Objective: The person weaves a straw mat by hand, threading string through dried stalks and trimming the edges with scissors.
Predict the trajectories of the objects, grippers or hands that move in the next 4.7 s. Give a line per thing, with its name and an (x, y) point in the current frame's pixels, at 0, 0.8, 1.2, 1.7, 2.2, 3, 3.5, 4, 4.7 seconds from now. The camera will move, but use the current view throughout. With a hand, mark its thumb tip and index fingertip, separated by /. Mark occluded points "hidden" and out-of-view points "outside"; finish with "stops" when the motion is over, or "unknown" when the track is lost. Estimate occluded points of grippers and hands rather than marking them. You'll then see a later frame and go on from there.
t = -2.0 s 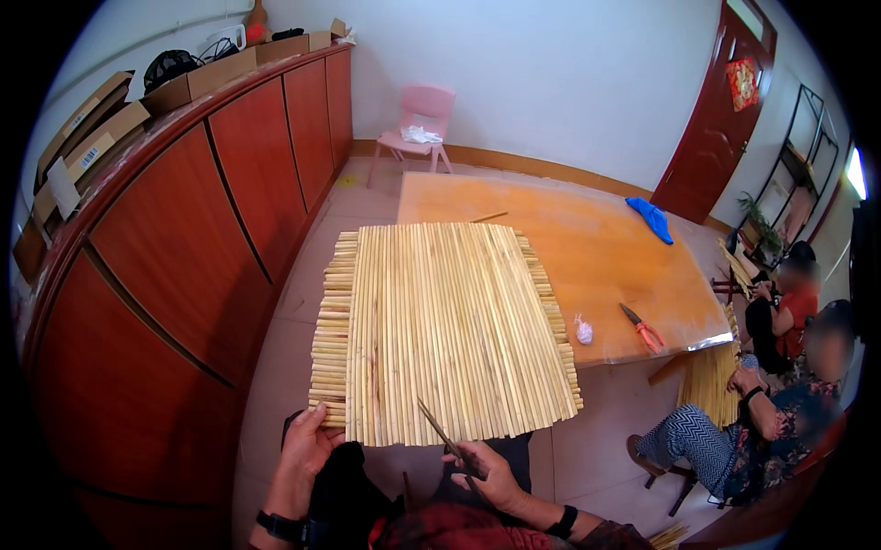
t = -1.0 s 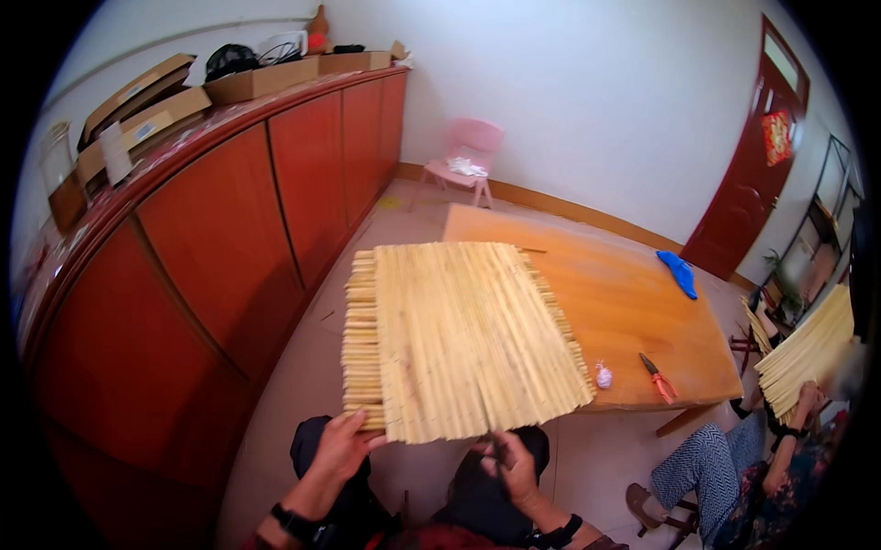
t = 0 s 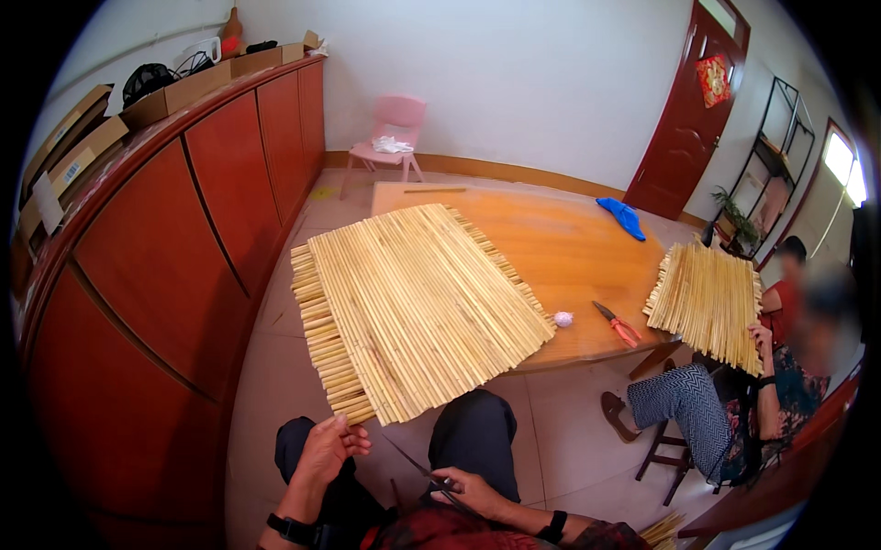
woven straw mat: (413, 305) (396, 314) (388, 318) (389, 316) (394, 314) stops
black scissors: (432, 478) (404, 447) (392, 430) (395, 437) stops
left hand: (339, 416)/(354, 427) (352, 416)/(365, 428) (359, 418)/(371, 429) (359, 420)/(371, 430) (358, 420)/(369, 431) (358, 422)/(369, 432) stops
right hand: (430, 497)/(428, 477) (404, 469)/(405, 459) (387, 448)/(392, 444) (389, 451)/(391, 446) (388, 452)/(390, 444) (376, 457)/(384, 444) (377, 459)/(387, 450) (376, 456)/(385, 447) (376, 447)/(382, 446)

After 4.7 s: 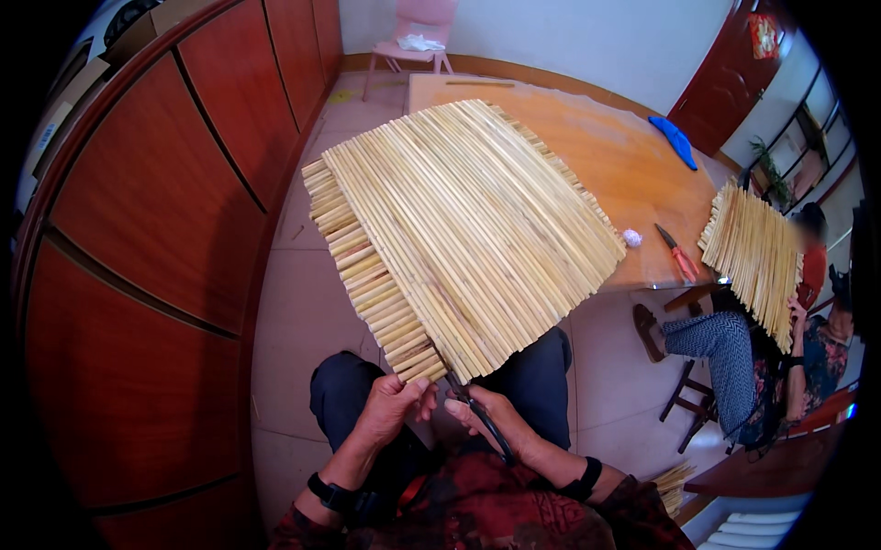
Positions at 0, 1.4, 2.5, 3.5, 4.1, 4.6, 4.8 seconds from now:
black scissors: (458, 389) (478, 406) (478, 408) (473, 396) (467, 386) stops
right hand: (446, 405)/(446, 397) (479, 444)/(488, 439) (480, 440)/(488, 436) (475, 424)/(471, 417) (470, 404)/(464, 403) (463, 403)/(465, 398) (460, 401)/(468, 404)

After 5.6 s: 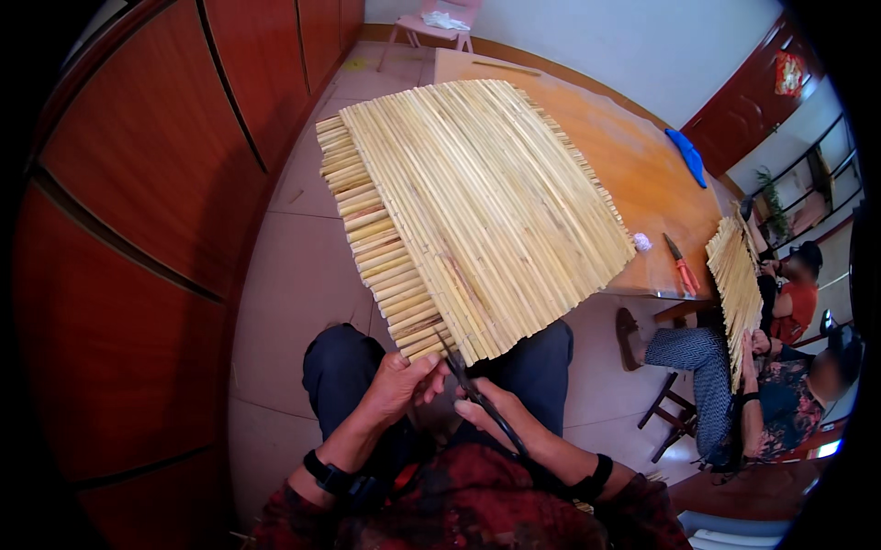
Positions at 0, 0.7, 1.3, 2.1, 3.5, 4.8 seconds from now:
woven straw mat: (471, 213) (479, 205) (470, 215) (465, 208) (470, 304) (496, 275)
black scissors: (463, 378) (517, 409) (551, 386) (561, 388) (622, 321) (611, 341)
left hand: (434, 352)/(444, 373) (419, 350)/(436, 345) (354, 342)/(372, 338) (442, 317)/(423, 296) (344, 179)/(350, 193) (395, 356)/(404, 346)
right hand: (458, 407)/(462, 393) (505, 438)/(503, 413) (542, 413)/(537, 395) (553, 412)/(550, 391) (606, 338)/(598, 319) (593, 348)/(589, 339)

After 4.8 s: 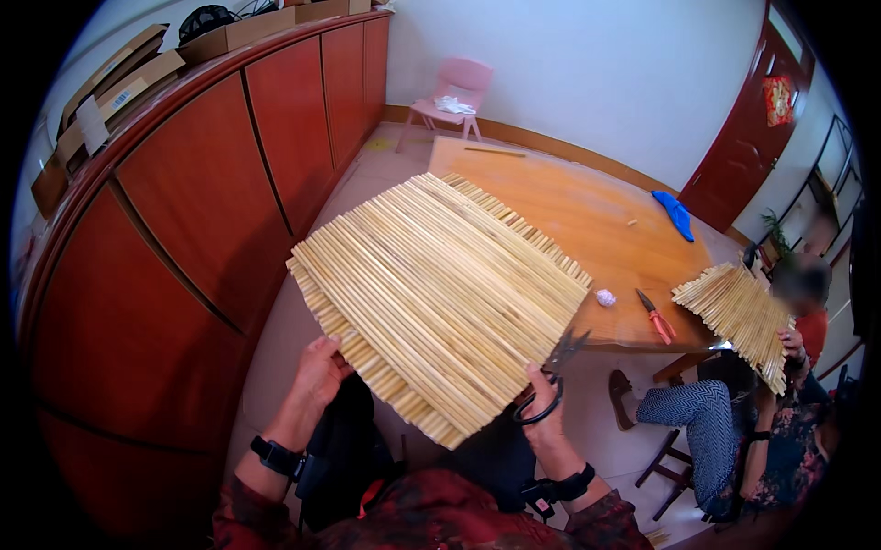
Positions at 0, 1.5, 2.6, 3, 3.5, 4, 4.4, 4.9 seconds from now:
black scissors: (553, 367) (439, 432) (444, 437) (443, 440) (438, 429) stops
left hand: (338, 335)/(349, 333) (421, 421)/(427, 431) (421, 424)/(426, 431) (420, 426)/(425, 433) (428, 449)/(432, 453) (409, 432)/(410, 430) (416, 417)/(421, 425) (425, 419)/(427, 427)
right hand: (531, 371)/(531, 365) (432, 454)/(439, 436) (445, 454)/(447, 448) (447, 458)/(450, 455) (435, 450)/(439, 442) (437, 453)/(442, 441) (426, 454)/(433, 438) (431, 439)/(437, 437)

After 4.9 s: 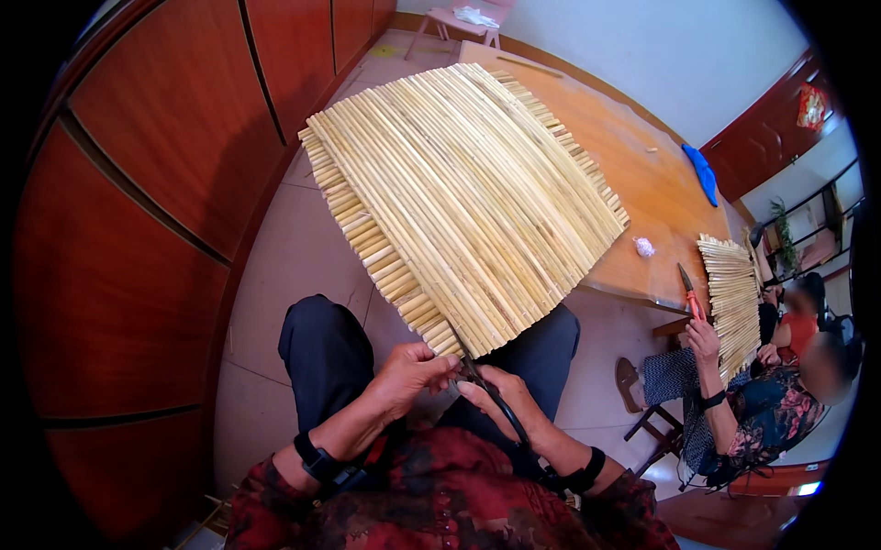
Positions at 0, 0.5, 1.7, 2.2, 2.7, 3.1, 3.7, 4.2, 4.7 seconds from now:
black scissors: (471, 366) (472, 369) (476, 365) (471, 358) (472, 357) (477, 352) (472, 350) stops
left hand: (454, 359)/(455, 368) (454, 357)/(456, 368) (456, 358)/(460, 370) (447, 346)/(450, 351) (454, 352)/(453, 357) (446, 358)/(443, 355) (453, 344)/(454, 351) (455, 344)/(457, 351) (442, 333)/(449, 338)
right hand: (464, 386)/(466, 381) (476, 393)/(478, 387) (478, 387)/(483, 383) (466, 382)/(466, 373) (466, 377)/(474, 377) (476, 378)/(482, 372) (468, 370)/(470, 378) (474, 367)/(487, 382) (471, 370)/(476, 376)

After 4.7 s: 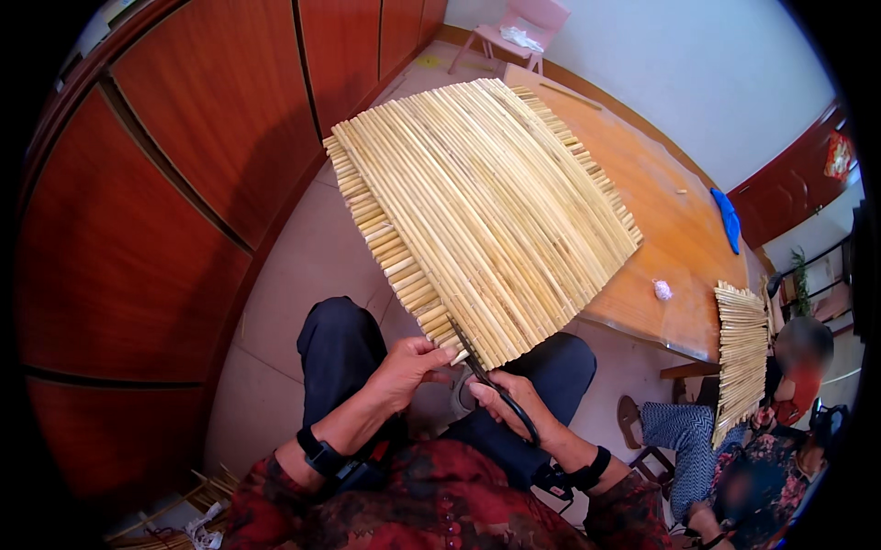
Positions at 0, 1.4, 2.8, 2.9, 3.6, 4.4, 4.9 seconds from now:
left hand: (452, 348)/(458, 354) (455, 345)/(459, 352) (454, 342)/(455, 346) (455, 343)/(455, 347) (458, 343)/(459, 348) (456, 341)/(458, 350) (446, 329)/(446, 331)
right hand: (474, 388)/(479, 394) (459, 384)/(458, 380) (464, 384)/(470, 390) (467, 382)/(465, 381) (475, 383)/(467, 383) (463, 378)/(461, 371) (463, 380)/(461, 380)

